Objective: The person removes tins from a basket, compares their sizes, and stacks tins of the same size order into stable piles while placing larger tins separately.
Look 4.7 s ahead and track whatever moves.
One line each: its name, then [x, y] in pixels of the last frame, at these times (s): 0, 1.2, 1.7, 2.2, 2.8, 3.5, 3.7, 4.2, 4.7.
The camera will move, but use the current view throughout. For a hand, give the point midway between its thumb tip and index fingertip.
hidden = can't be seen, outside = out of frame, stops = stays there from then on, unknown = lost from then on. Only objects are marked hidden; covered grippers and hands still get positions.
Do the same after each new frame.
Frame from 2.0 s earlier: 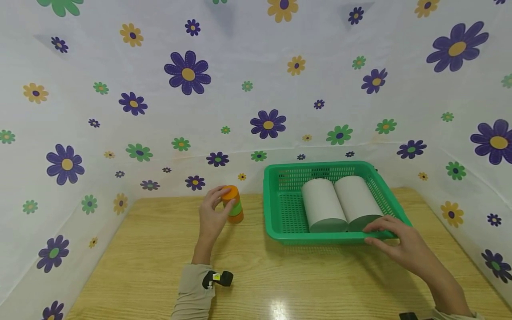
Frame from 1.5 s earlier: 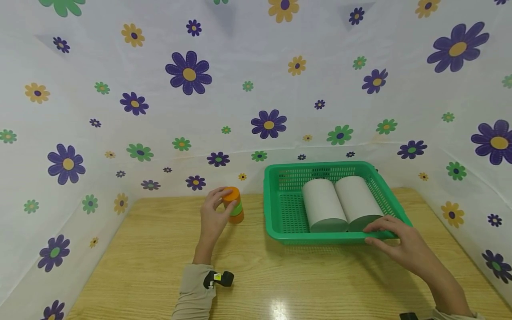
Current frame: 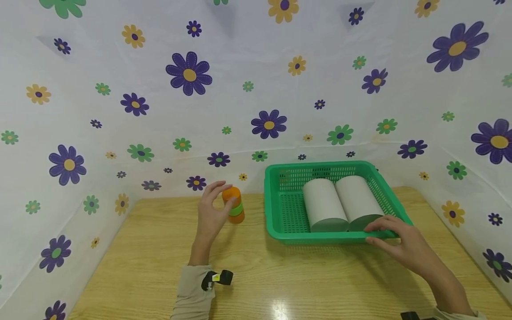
left hand: [236, 191] [260, 195] [276, 199] [295, 194] [311, 189] [322, 185] [325, 186] [320, 185] [318, 188]

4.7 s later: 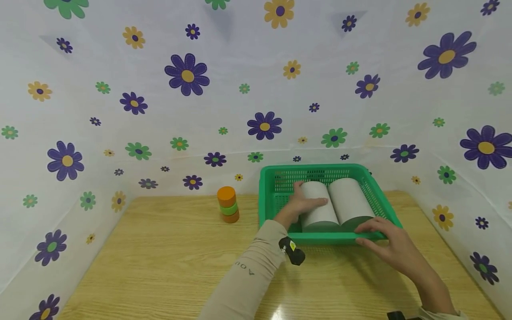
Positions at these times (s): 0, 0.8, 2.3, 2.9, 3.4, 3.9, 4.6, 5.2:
large white tin: [318, 207] [310, 197] [252, 180] [206, 183] [185, 185] [170, 187] [181, 197] [192, 204]
left hand: [313, 189] [304, 177] [245, 165] [198, 173] [176, 177] [165, 179] [179, 186] [191, 194]

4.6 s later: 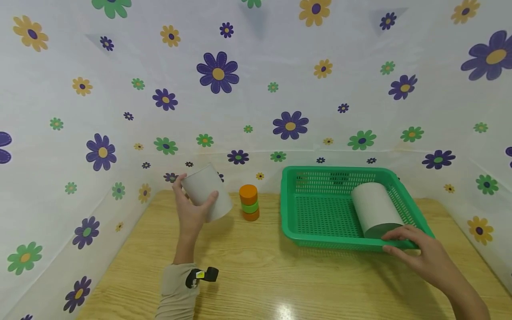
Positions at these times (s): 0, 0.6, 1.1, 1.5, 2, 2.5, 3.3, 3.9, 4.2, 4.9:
large white tin: [207, 193] [216, 200] [217, 200] [217, 195] stops
left hand: [204, 182] [214, 190] [214, 190] [216, 191] [216, 192] [215, 190] [215, 181] [231, 182] [245, 186] [287, 196]

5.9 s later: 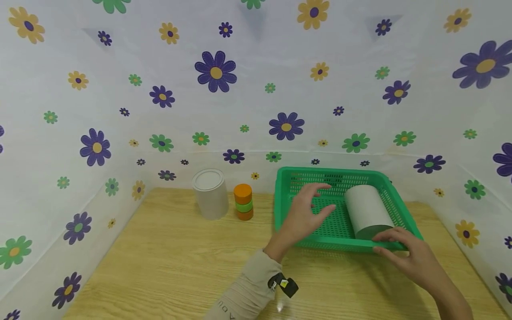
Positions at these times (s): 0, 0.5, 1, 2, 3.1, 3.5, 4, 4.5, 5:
large white tin: [369, 212] [369, 212] [369, 211] [371, 212] [368, 207] [363, 195] [350, 187] [330, 185] [303, 192]
left hand: [332, 195] [348, 191] [358, 190] [367, 191] [362, 188] [356, 178] [343, 170] [323, 170] [296, 178]

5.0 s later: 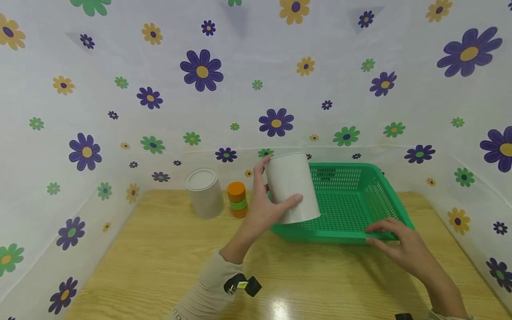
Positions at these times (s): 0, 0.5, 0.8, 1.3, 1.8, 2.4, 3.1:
large white tin: [292, 188] [260, 201] [241, 208] [209, 217] [194, 226] [193, 226] [195, 222]
left hand: [285, 174] [252, 189] [234, 198] [206, 208] [193, 218] [192, 221] [191, 222]

